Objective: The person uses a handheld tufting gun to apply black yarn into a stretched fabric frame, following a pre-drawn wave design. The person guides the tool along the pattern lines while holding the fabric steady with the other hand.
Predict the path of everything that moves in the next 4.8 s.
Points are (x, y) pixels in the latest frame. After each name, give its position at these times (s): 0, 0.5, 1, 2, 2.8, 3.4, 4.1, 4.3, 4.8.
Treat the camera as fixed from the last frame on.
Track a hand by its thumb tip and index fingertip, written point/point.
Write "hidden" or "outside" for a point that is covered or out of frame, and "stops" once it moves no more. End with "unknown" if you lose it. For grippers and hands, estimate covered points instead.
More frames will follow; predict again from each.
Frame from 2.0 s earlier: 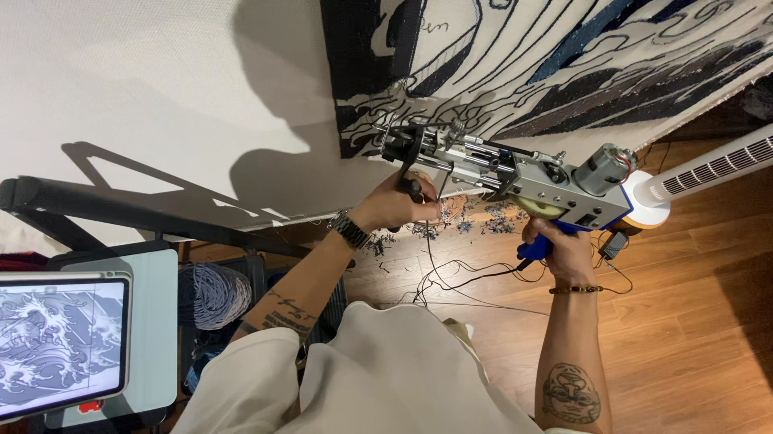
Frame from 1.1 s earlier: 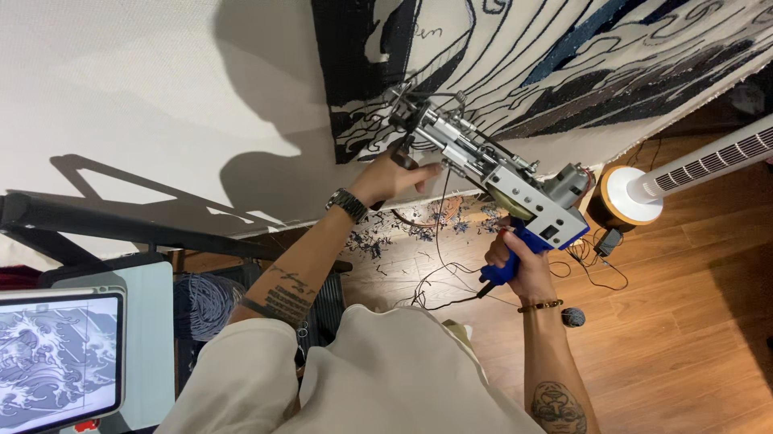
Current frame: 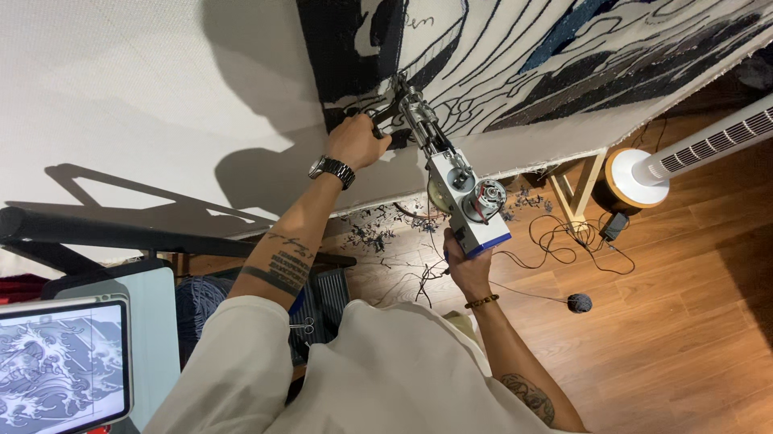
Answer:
tufting gun with blue handle: (449, 175) (441, 173) (430, 162) (423, 130) (423, 120) (424, 108) (429, 96) (432, 88) (437, 75)
left hand: (383, 136)/(369, 149) (382, 130)/(370, 142) (375, 115)/(361, 119) (363, 75)/(349, 86) (361, 68)/(345, 77) (355, 56)/(338, 55) (365, 36)/(337, 45) (364, 30)/(337, 39) (368, 17)/(335, 23)
right hand: (444, 230)/(444, 244) (434, 230)/(445, 218) (416, 224)/(431, 205) (407, 197)/(421, 185) (408, 184)/(421, 176) (412, 177)/(427, 164) (414, 171)/(426, 160) (415, 164)/(425, 155) (417, 158)/(420, 161)

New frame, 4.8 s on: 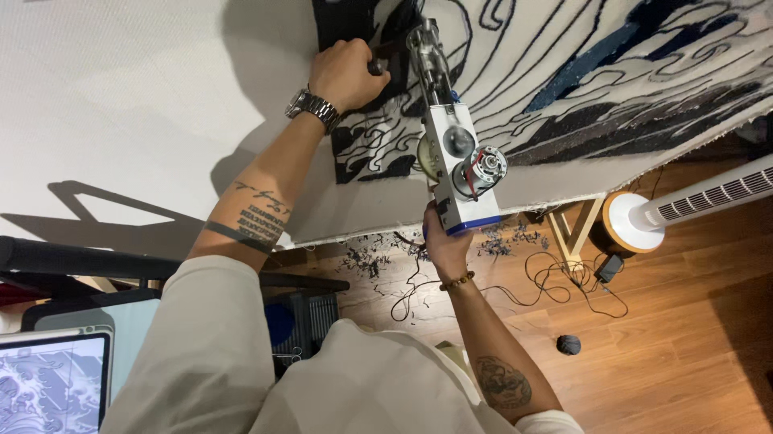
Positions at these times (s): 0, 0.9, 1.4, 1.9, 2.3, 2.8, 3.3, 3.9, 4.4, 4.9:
tufting gun with blue handle: (453, 135) (494, 169) (529, 209) (565, 232) (557, 228) (539, 225) (526, 211) (498, 195) (483, 179) (466, 145)
left hand: (389, 74)/(356, 79) (439, 125)/(411, 122) (482, 178)/(487, 169) (495, 205)/(499, 205) (477, 207)/(476, 209) (451, 208)/(454, 212) (459, 182)/(460, 179) (435, 145)/(416, 154) (421, 128)/(399, 141) (411, 97)/(372, 108)
right hand: (427, 211)/(429, 214) (474, 249)/(484, 235) (507, 286)/(510, 297) (543, 312)/(540, 307) (538, 311)/(537, 302) (526, 308)/(527, 304) (507, 293)/(503, 288) (478, 275)/(476, 283) (461, 270)/(460, 273) (449, 234)/(448, 221)

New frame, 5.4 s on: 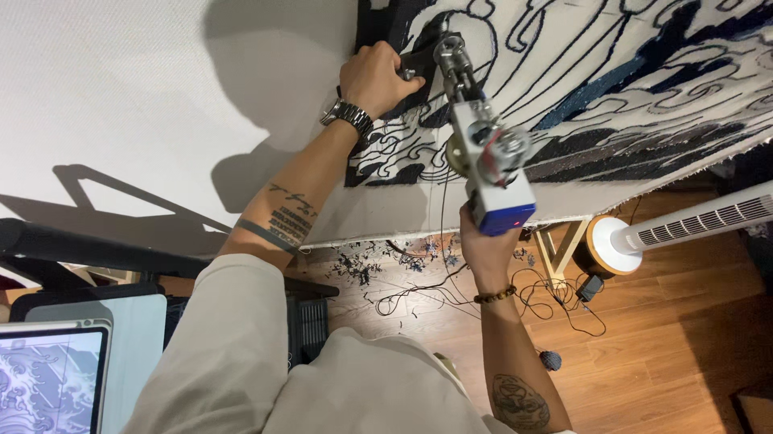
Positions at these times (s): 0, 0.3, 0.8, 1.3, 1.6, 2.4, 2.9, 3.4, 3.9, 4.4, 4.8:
tufting gun with blue handle: (478, 135) (493, 141) (489, 140) (494, 131) (500, 123) (566, 210) (578, 238) (577, 247) (566, 245) (486, 245) (480, 242)
left hand: (422, 80)/(387, 81) (426, 80)/(390, 89) (420, 78)/(393, 92) (424, 65)/(394, 78) (429, 59)/(394, 73) (498, 171)/(509, 169) (512, 210)/(513, 212) (505, 227)/(507, 223) (498, 230)/(499, 215) (436, 207)/(413, 217) (424, 200)/(409, 210)
right hand: (461, 209)/(487, 189) (466, 213)/(470, 204) (470, 213)/(468, 212) (475, 208)/(474, 203) (481, 206)/(477, 201) (544, 292)/(542, 310) (553, 316)/(553, 324) (562, 312)/(558, 331) (551, 306)/(534, 319) (466, 308)/(474, 316) (461, 301)/(466, 307)

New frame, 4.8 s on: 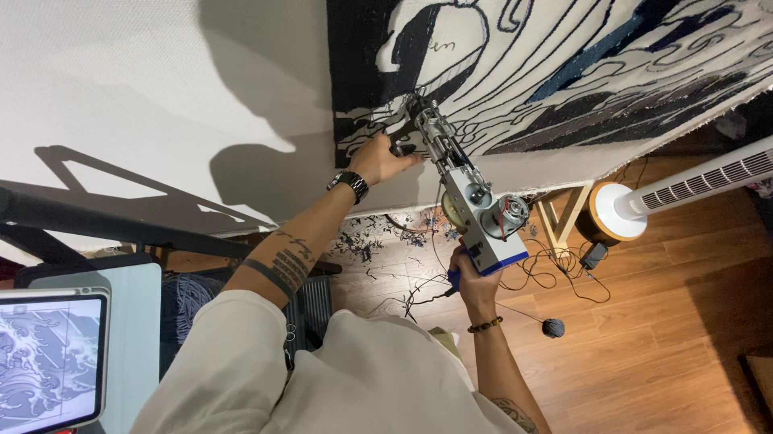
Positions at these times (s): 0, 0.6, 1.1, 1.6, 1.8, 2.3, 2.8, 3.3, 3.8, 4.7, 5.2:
tufting gun with blue handle: (469, 195) (458, 181) (438, 167) (435, 159) (438, 155) (441, 147) (450, 138) (457, 131) (463, 121) (475, 104) (512, 151)
left hand: (412, 157)/(397, 169) (403, 140)/(388, 152) (389, 111)/(370, 120) (381, 91)/(366, 106) (381, 87)/(366, 104) (386, 82)/(366, 97) (388, 66)/(370, 83) (392, 64)/(374, 82) (394, 50)/(376, 69) (403, 29)/(377, 46) (464, 108)/(470, 111)
right hand: (451, 254)/(455, 259) (445, 243)/(445, 244) (426, 222)/(440, 213) (413, 217)/(423, 208) (417, 211)/(418, 212) (420, 205)/(422, 204) (429, 200)/(430, 205) (432, 197)/(433, 203) (438, 196)/(439, 193) (452, 184)/(449, 180) (484, 224)/(484, 242)

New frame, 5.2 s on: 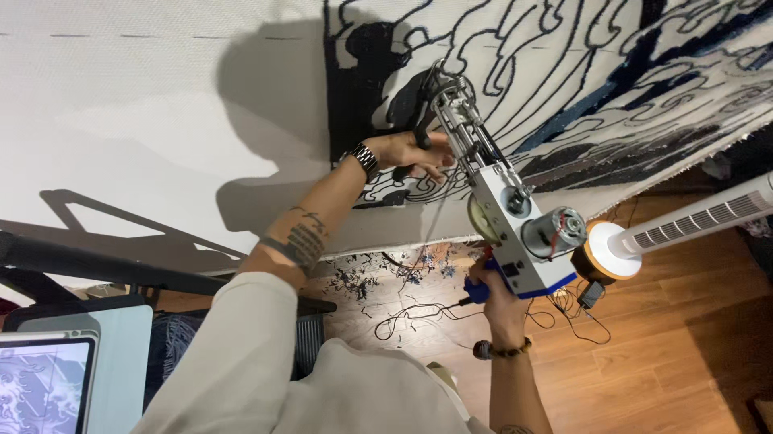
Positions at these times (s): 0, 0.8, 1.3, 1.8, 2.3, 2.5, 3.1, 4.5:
tufting gun with blue handle: (500, 195) (524, 250) (507, 254) (505, 252) (466, 245) (454, 246) (449, 239) (430, 207)
left hand: (455, 154)/(461, 156) (463, 225)/(470, 221) (444, 241)/(444, 237) (434, 240)/(437, 233) (421, 206)/(400, 214) (408, 200)/(388, 211) (398, 196)/(381, 204) (386, 152)/(368, 163)
right hand: (475, 265)/(475, 283) (509, 317)/(507, 302) (497, 325)/(497, 336) (494, 321)/(500, 337) (448, 306)/(453, 321) (439, 310)/(438, 319) (434, 303)/(434, 316) (408, 259)/(419, 252)

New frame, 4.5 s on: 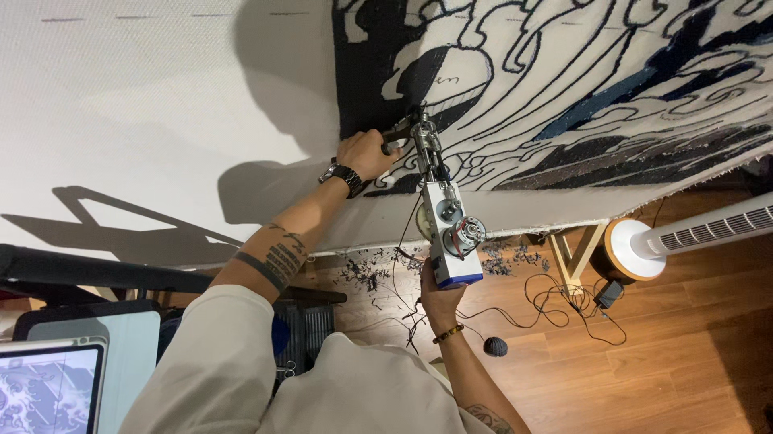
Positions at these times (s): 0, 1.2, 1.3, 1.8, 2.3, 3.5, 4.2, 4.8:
tufting gun with blue handle: (443, 209) (452, 193) (452, 192) (460, 185) (467, 180) (482, 157) (550, 224) (570, 231)
left hand: (397, 149)/(378, 161) (400, 126)/(379, 145) (398, 126)/(380, 147) (403, 119)/(385, 138) (406, 109)/(387, 133) (422, 83)/(389, 101) (497, 183)/(493, 194) (507, 185)/(521, 160)
right hand: (418, 262)/(429, 255) (426, 253)/(434, 248) (426, 252)/(435, 247) (434, 254)/(436, 259) (436, 247)/(436, 255) (456, 232)/(457, 216) (523, 309)/(522, 317) (547, 320)/(545, 316)

